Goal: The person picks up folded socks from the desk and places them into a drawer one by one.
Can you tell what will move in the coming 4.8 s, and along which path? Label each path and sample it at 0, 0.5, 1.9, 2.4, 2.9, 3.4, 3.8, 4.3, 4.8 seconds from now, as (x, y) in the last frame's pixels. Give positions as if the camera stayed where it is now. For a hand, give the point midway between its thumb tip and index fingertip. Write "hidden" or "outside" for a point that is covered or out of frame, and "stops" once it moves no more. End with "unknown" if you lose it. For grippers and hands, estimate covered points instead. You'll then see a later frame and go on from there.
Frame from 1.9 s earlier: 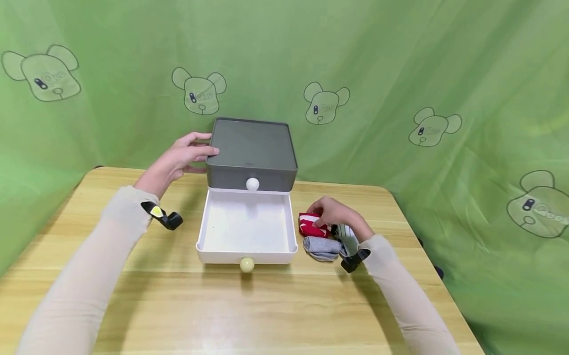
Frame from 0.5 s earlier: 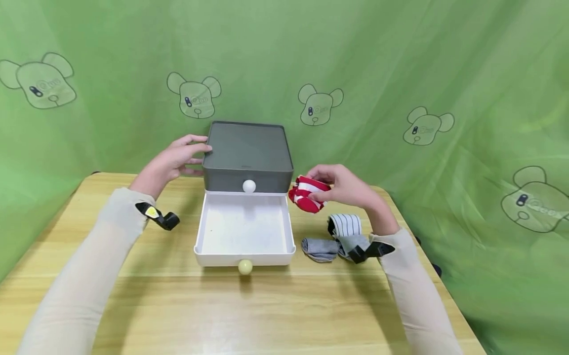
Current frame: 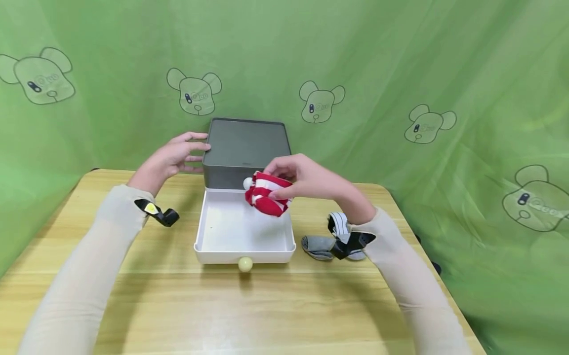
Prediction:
red and white striped folded socks: (268, 194) (240, 208) (223, 222) stops
right hand: (281, 190) (251, 203) (232, 212) (258, 205) (319, 213) (330, 234) (331, 242) stops

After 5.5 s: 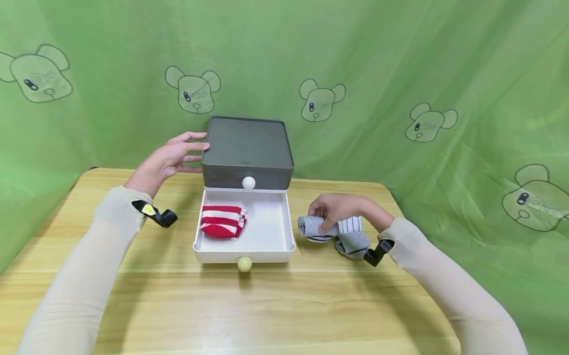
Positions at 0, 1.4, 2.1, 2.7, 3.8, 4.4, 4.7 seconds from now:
gray folded socks: (317, 228) (265, 223) (266, 222) (266, 222) (263, 214) stops
right hand: (330, 227) (279, 219) (282, 221) (278, 216) (253, 272) (255, 262) (255, 257)

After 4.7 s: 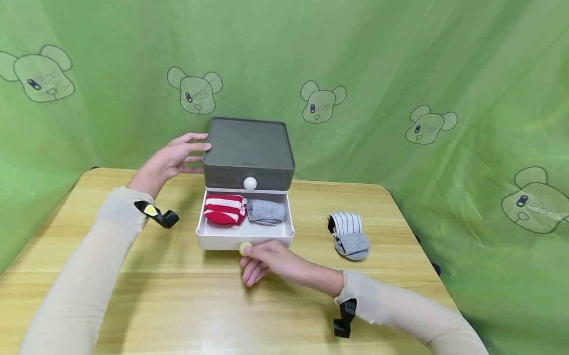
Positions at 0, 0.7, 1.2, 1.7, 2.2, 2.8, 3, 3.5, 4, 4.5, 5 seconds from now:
white drawer with yellow knob: (245, 222) (247, 214) (247, 209) (246, 200) stops
olive yellow drawer with gray knob: hidden hidden (240, 219) (240, 219) (240, 219) (240, 219) (245, 218) (246, 218) (246, 223) (245, 230) (245, 237)
right hand: (256, 258) (258, 239) (258, 228) (257, 214) (257, 211) (265, 227) (259, 224) (257, 224) (256, 233) (257, 249) (258, 264)

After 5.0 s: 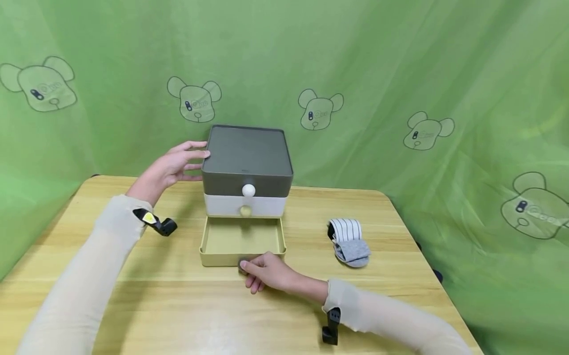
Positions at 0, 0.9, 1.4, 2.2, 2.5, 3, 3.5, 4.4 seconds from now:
white folded socks with black stripes: (345, 230) (345, 230) (345, 230) (343, 230) (342, 230) (342, 229) (333, 224) (272, 226)
right hand: (256, 271) (261, 280) (290, 256) (351, 227) (349, 227) (347, 227) (338, 219) (280, 220)

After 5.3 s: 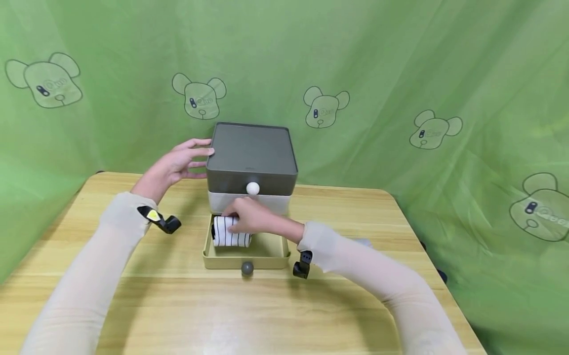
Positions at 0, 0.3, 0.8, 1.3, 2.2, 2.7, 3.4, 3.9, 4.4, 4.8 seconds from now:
gray folded socks: (363, 244) (363, 244) (363, 244) (363, 244) (363, 244) (363, 244) (353, 251) (355, 252) (356, 249) (353, 245)
right hand: (242, 227) (239, 228) (240, 230) (239, 231) (266, 227) (337, 224) (368, 238) (369, 248) (371, 244) (365, 239)

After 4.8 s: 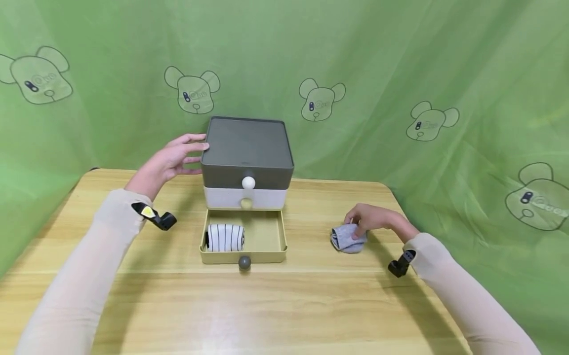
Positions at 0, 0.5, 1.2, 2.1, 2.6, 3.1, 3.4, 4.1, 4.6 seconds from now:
gray folded socks: (349, 238) (317, 217) (269, 223) (262, 234) stops
right hand: (362, 232) (333, 212) (287, 219) (280, 230) (278, 228) (281, 229) (276, 228) (276, 222) (263, 269)

